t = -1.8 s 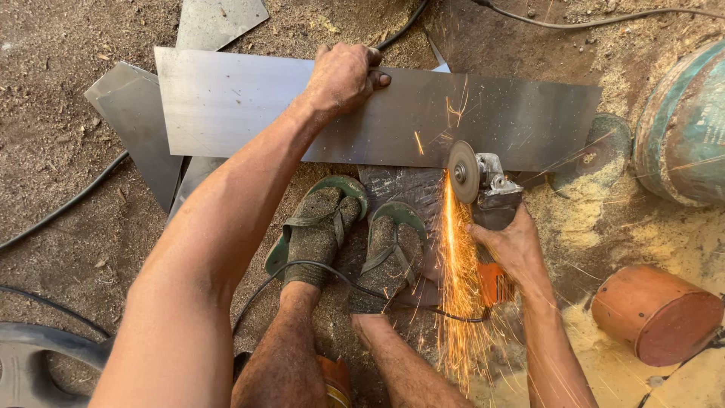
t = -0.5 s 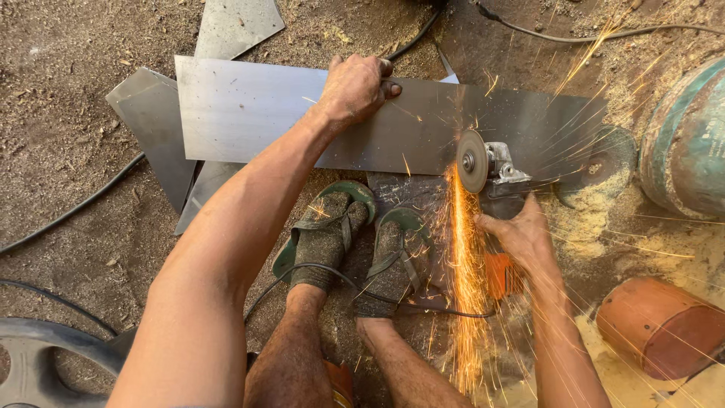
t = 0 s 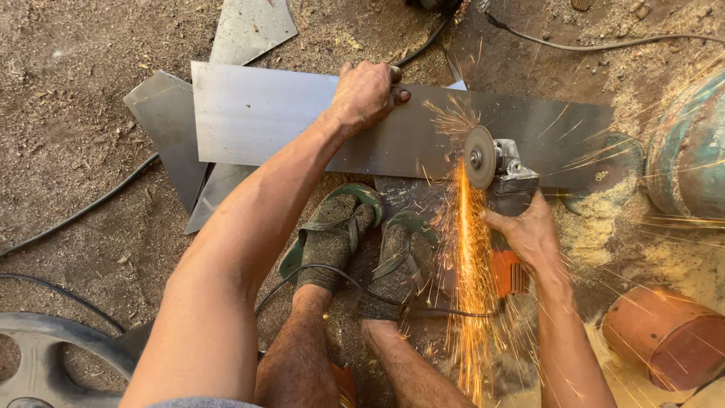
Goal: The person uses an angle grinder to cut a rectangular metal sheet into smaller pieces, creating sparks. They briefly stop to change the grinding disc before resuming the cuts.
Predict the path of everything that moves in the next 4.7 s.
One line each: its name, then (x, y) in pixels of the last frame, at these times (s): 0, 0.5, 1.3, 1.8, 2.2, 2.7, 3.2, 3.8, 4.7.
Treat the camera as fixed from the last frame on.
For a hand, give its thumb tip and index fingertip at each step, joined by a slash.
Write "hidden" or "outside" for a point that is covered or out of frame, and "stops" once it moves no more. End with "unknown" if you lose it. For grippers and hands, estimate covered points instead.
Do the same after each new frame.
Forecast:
orange and black angle grinder: (506, 202) (510, 194) (506, 230) (503, 231) (504, 228) (502, 229) (502, 229) (503, 226) (507, 221)
right hand: (482, 217)/(502, 194) (487, 210)/(507, 188) (486, 243)/(501, 220) (481, 244)/(496, 221) (482, 240)/(498, 218) (480, 244)/(494, 222) (479, 244)/(493, 222) (482, 242)/(494, 223) (485, 235)/(498, 215)

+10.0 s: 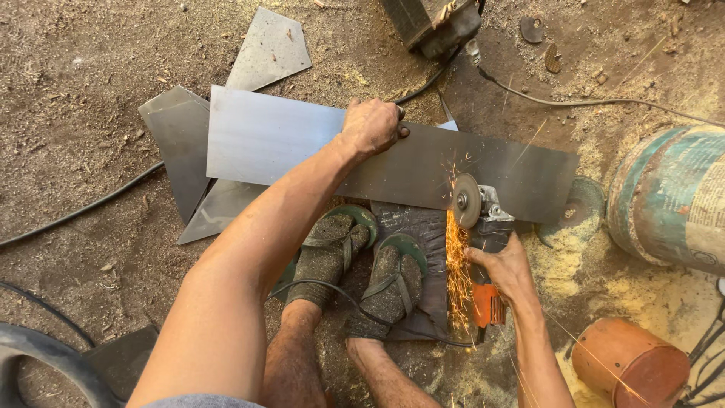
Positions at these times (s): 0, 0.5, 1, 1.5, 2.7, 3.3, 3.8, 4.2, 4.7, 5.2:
long rectangular metal sheet: (391, 163) (391, 163) (390, 164) (391, 163) (406, 164) (444, 170) (446, 166) stops
orange and black angle grinder: (488, 240) (487, 240) (485, 241) (486, 239) (521, 262) (476, 271) (473, 265) (476, 265) stops
left hand: (410, 132)/(389, 137) (410, 132)/(390, 138) (410, 132)/(390, 137) (409, 132)/(388, 138) (410, 115)/(403, 98) (397, 137)/(371, 134) (385, 148)/(363, 141) (388, 151)/(367, 142) stops
right hand: (470, 253)/(482, 234) (469, 251)/(482, 233) (464, 255)/(480, 234) (468, 254)/(484, 232) (525, 278)/(503, 250) (455, 280)/(473, 259) (448, 278)/(466, 257) (453, 278)/(472, 254) stops

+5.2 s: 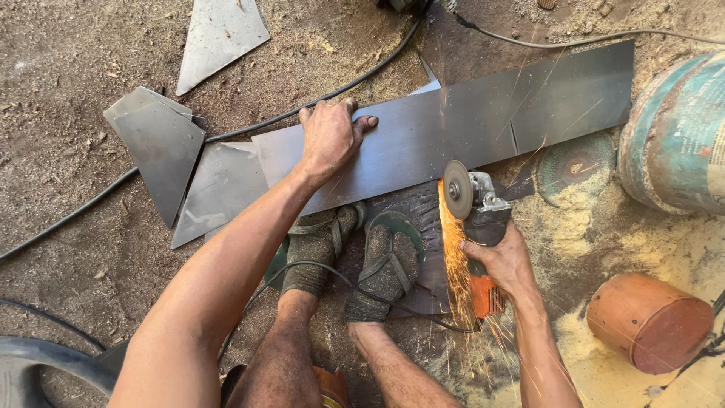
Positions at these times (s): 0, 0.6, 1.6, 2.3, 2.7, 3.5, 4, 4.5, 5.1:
orange and black angle grinder: (484, 229) (487, 220) (488, 205) (488, 193) (487, 185) (489, 177) (489, 215) (491, 226) (489, 231)
right hand: (463, 247)/(479, 223) (464, 237)/(478, 215) (467, 224)/(481, 200) (467, 215)/(480, 192) (467, 208)/(481, 182) (464, 196)/(480, 171) (469, 236)/(483, 211) (472, 244)/(486, 224) (469, 247)/(478, 228)

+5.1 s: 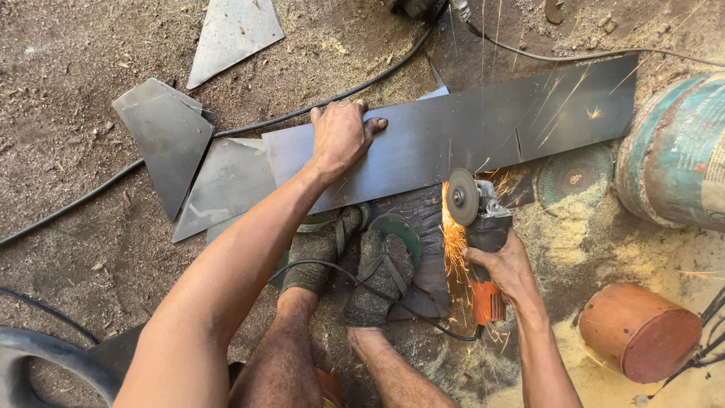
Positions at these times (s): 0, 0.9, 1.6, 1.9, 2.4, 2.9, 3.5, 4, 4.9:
orange and black angle grinder: (486, 237) (476, 214) (428, 197) (430, 228) (427, 241) (410, 243) (433, 232) stops
left hand: (387, 122)/(368, 116) (451, 303)/(462, 279) (403, 264)/(389, 212) (403, 210)/(388, 204) (440, 190)/(423, 181) (424, 191)/(420, 195) (445, 212)/(428, 193) (445, 216)/(427, 194) (442, 220)/(422, 201)
right hand: (466, 253)/(476, 234) (482, 230)/(454, 208) (408, 224)/(405, 202) (421, 270)/(407, 226) (416, 290)/(407, 240) (490, 207)/(457, 226) (475, 217)/(466, 200) (466, 221)/(459, 204) (457, 225)/(456, 203)

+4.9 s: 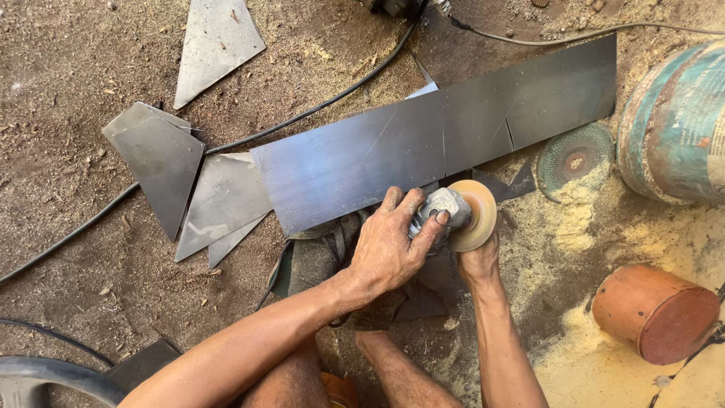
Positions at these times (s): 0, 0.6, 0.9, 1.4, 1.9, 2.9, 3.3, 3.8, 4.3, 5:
orange and black angle grinder: (436, 232) (436, 233) (407, 256) (398, 262) (396, 261) (368, 275) (389, 265) (388, 271) (379, 265) (402, 240)
left hand: (442, 218)/(422, 199) (440, 219)/(422, 201) (427, 213)/(422, 195) (403, 197)/(423, 200) (401, 198)/(416, 204) (372, 203)/(410, 232) (390, 202)/(407, 206) (399, 213)/(407, 213) (390, 197)/(411, 211) (421, 184)/(419, 155)
right hand: (459, 219)/(457, 197) (462, 217)/(454, 200) (504, 201)/(451, 187) (431, 222)/(474, 172) (448, 205)/(460, 173) (392, 271)/(455, 174) (460, 209)/(455, 168) (450, 209)/(445, 186) (424, 209)/(439, 177) (435, 195)/(453, 178)

